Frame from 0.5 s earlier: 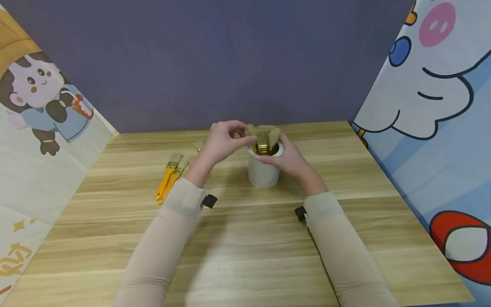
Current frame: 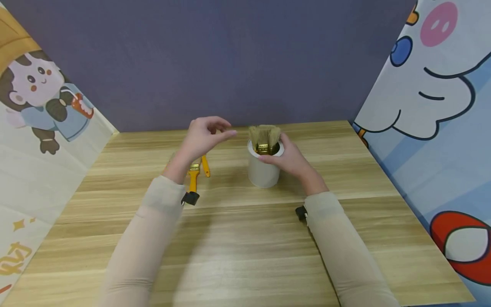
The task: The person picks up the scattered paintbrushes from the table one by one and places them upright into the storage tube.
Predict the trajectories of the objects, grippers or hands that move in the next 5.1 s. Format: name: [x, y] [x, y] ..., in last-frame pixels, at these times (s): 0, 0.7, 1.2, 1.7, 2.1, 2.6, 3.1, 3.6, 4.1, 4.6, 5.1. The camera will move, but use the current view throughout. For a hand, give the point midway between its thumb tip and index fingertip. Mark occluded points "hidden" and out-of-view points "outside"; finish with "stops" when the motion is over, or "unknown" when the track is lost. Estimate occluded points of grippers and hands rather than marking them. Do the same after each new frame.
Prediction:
yellow-handled paintbrush: [168, 175] [168, 175] [167, 175] [167, 175] [158, 173] [160, 171] [158, 171] [172, 127] [235, 115] [252, 129] [255, 138]
left hand: [235, 130] [178, 150] [171, 164] [169, 169] [162, 165] [165, 166] [163, 166] [175, 121] [235, 110] [254, 123] [256, 133]

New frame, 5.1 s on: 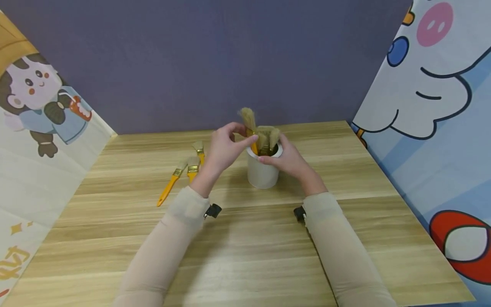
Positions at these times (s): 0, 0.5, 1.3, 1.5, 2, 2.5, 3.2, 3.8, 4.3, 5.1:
yellow-handled paintbrush: [253, 139] [265, 147] [271, 144] stops
yellow-handled paintbrush: [172, 182] [172, 182] [172, 182] [172, 182] [172, 182] [172, 182] [172, 182] [172, 182] [170, 183] [167, 168]
left hand: [254, 133] [260, 135] [273, 138] [272, 132] [267, 132] [261, 136] [242, 139] [183, 161] [178, 171] [178, 170]

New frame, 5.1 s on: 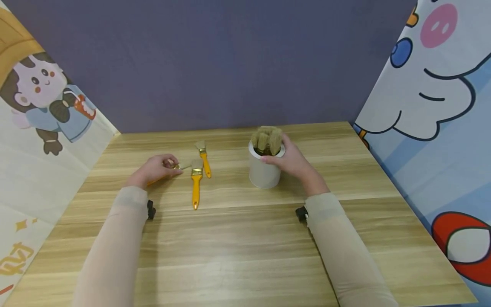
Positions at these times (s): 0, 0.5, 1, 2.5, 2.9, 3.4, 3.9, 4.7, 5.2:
yellow-handled paintbrush: [170, 167] [173, 167] [172, 173] [259, 126] [257, 139] [257, 142] [261, 143] [261, 143] [262, 135]
left hand: [181, 169] [182, 168] [182, 168] [259, 112] [258, 129] [258, 139] [270, 140] [269, 133] [273, 113]

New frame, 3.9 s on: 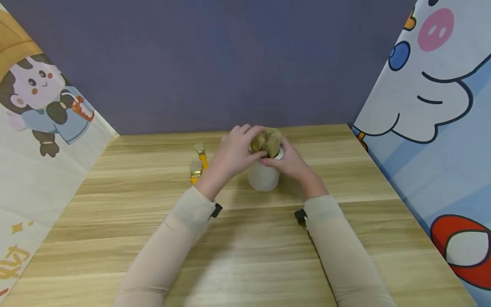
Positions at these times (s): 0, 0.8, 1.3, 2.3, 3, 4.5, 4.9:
yellow-handled paintbrush: [259, 145] [259, 145] [260, 137] [254, 147] [255, 147] [263, 148] [269, 149]
left hand: [269, 142] [268, 135] [271, 115] [253, 135] [260, 130] [269, 141] [281, 142]

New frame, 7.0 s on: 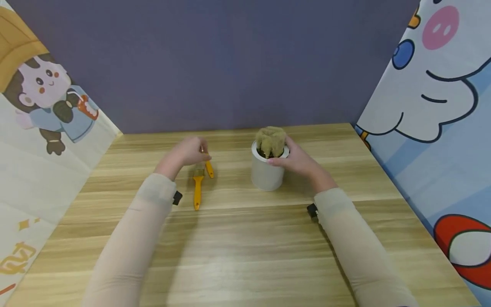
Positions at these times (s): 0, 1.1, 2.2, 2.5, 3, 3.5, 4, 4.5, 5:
yellow-handled paintbrush: [198, 184] [201, 166] [266, 137] [266, 140] [265, 145] [268, 146] [263, 145] hidden hidden
left hand: [211, 156] [200, 153] [264, 133] [264, 141] [271, 138] [273, 144] [266, 138] [217, 133] [204, 152]

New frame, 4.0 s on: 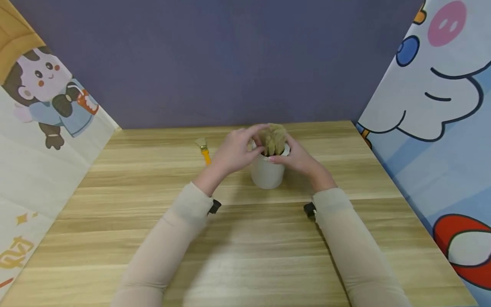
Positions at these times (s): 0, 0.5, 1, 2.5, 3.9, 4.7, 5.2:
yellow-handled paintbrush: [205, 153] [205, 153] [208, 154] [203, 157] [203, 157] [226, 114] [261, 126]
left hand: [267, 135] [217, 129] [204, 148] [210, 153] [209, 153] [224, 102] [257, 114]

